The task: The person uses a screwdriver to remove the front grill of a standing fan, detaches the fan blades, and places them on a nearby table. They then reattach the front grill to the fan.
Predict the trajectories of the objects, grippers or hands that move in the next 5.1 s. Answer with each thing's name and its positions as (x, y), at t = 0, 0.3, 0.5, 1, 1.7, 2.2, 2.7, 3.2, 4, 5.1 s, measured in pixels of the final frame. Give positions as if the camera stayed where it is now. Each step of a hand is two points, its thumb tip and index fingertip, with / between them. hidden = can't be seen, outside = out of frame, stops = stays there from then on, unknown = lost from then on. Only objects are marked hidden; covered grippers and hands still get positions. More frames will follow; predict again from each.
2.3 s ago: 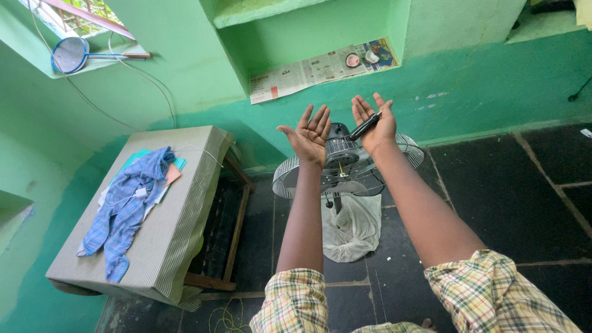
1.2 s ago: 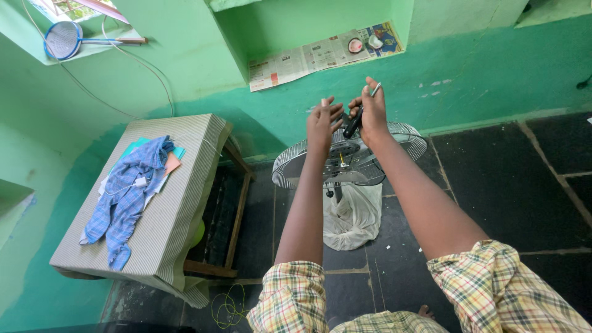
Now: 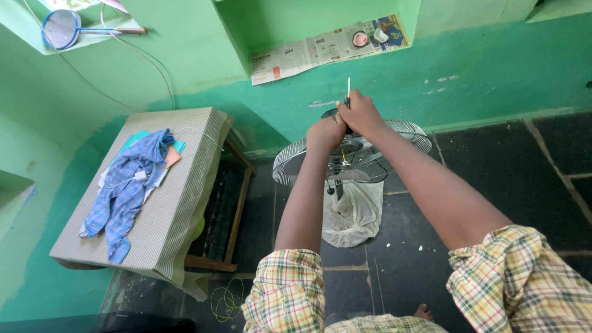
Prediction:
black-handled screwdriver: (348, 100) (353, 98) (351, 102) (373, 84) (390, 168) (389, 176) (377, 183) (365, 179) (388, 191) (373, 175)
left hand: (339, 113)/(341, 124) (345, 118)/(342, 123) (344, 118)/(342, 124) (363, 123)/(350, 119) (371, 138)/(353, 122) (372, 139)/(353, 125) (372, 139)/(352, 124) (371, 138)/(351, 123) (372, 137)/(353, 123) (364, 146)/(356, 123)
right hand: (338, 104)/(350, 101) (347, 101)/(353, 92) (345, 104)/(349, 100) (366, 79)/(366, 71) (387, 169)/(392, 149) (385, 183)/(389, 163) (374, 186)/(375, 170) (365, 185)/(355, 167) (387, 181)/(387, 165) (369, 178)/(370, 166)

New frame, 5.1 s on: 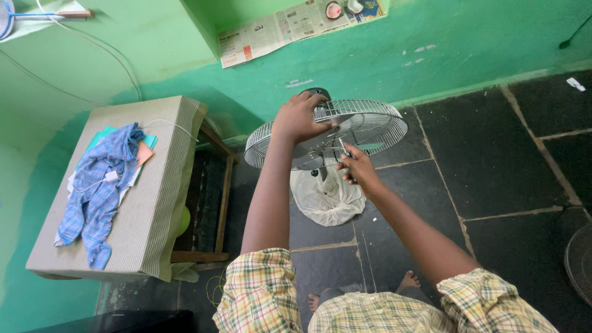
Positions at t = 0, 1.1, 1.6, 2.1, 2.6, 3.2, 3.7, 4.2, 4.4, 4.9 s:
black-handled screwdriver: (348, 154) (346, 172) (383, 142) (334, 169) (350, 157) (353, 152) (345, 147) (339, 144) stops
left hand: (334, 126)/(325, 103) (332, 125)/(329, 94) (342, 116)/(327, 97) (335, 117)/(325, 99) (328, 125)/(324, 98) (315, 119)/(330, 97) (319, 124)/(330, 96) stops
right hand: (344, 158)/(345, 145) (340, 178)/(341, 169) (375, 147)/(392, 123) (334, 174)/(326, 148) (356, 166)/(346, 139) (353, 157)/(352, 142) (345, 154)/(342, 145) (344, 152)/(340, 147) (344, 152)/(340, 147) (345, 149)/(345, 146)

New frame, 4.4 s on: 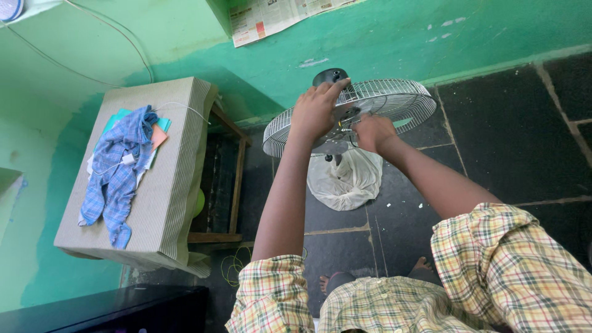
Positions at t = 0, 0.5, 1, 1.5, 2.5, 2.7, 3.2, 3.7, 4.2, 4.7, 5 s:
right hand: (359, 139)/(355, 133) (360, 135)/(360, 132) (359, 134)/(361, 133) (353, 139)/(354, 138) (352, 137)/(358, 127) (353, 133)/(359, 131) (357, 138)/(358, 135) (360, 134)/(356, 126) (365, 122)/(360, 121) (361, 134)/(359, 124) (358, 134)/(363, 127)

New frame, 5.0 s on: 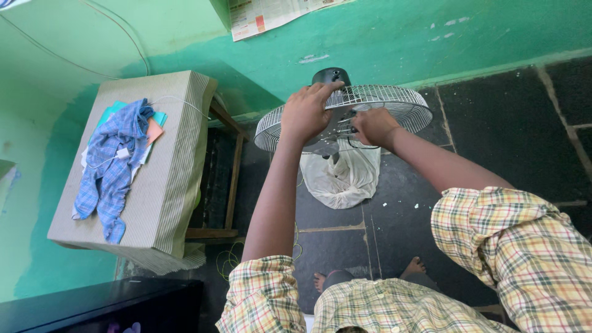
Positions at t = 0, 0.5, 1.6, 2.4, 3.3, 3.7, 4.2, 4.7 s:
black-handled screwdriver: (353, 130) (353, 127) (352, 132) (367, 135) (357, 148) (362, 148) (364, 151) (357, 156)
three-bladed metal fan blade: (335, 139) (335, 139) (335, 139) (335, 139) (335, 139) (338, 144) (340, 145) (340, 151)
left hand: (327, 113)/(341, 83) (327, 112)/(339, 84) (327, 112)/(340, 82) (330, 114)/(341, 82) (331, 116)/(340, 83) (336, 117)/(340, 83) stops
right hand: (354, 133)/(360, 126) (355, 132)/(358, 122) (352, 134)/(358, 128) (372, 137)/(369, 134) (365, 141)/(368, 139) (366, 141)/(366, 140) (372, 146)/(372, 144) (365, 147)/(365, 147)

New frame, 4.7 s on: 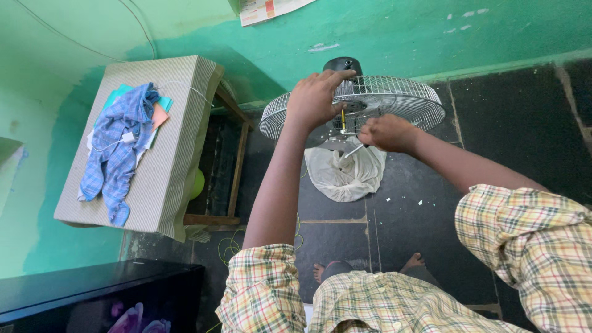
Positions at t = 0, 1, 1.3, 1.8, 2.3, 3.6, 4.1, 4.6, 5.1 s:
black-handled screwdriver: (363, 145) (398, 168) (415, 161) (425, 168) (429, 169) (358, 191) (256, 134) (194, 163) (198, 168)
three-bladed metal fan blade: (345, 139) (363, 163) (382, 151) (387, 155) (387, 161) (316, 196) (204, 152) (156, 181) (122, 182)
left hand: (345, 105)/(351, 69) (355, 90)/(359, 52) (365, 73)/(367, 38) (356, 98)/(356, 67) (355, 102)/(350, 74) (282, 193)/(250, 184) (169, 204)/(187, 192) (203, 212)/(204, 210) (170, 190)/(157, 196)
right hand: (371, 136)/(372, 136) (406, 167)/(403, 164) (425, 165)/(425, 162) (434, 171)/(434, 168) (439, 167)/(442, 170) (361, 194)/(366, 191) (244, 144)/(251, 146) (184, 170)/(188, 169) (192, 177)/(190, 174)

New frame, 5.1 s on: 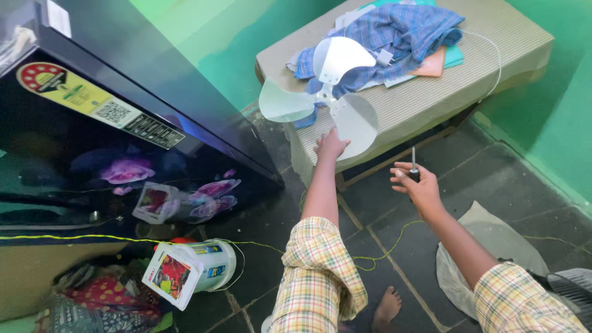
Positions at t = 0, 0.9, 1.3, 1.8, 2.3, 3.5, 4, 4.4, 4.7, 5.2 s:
black-handled screwdriver: (413, 170) (381, 113) (364, 124) (397, 75) (416, 100) (388, 114) stops
three-bladed metal fan blade: (326, 95) (331, 108) (326, 111) (353, 41) stops
left hand: (349, 139)/(332, 131) (343, 140)/(333, 130) (337, 144)/(328, 137) stops
right hand: (399, 172)/(397, 164) (376, 117)/(381, 113) (357, 131)/(366, 128) (390, 73)/(392, 73) (421, 82)/(420, 75) (383, 112)/(385, 98) (380, 111)/(382, 100) stops

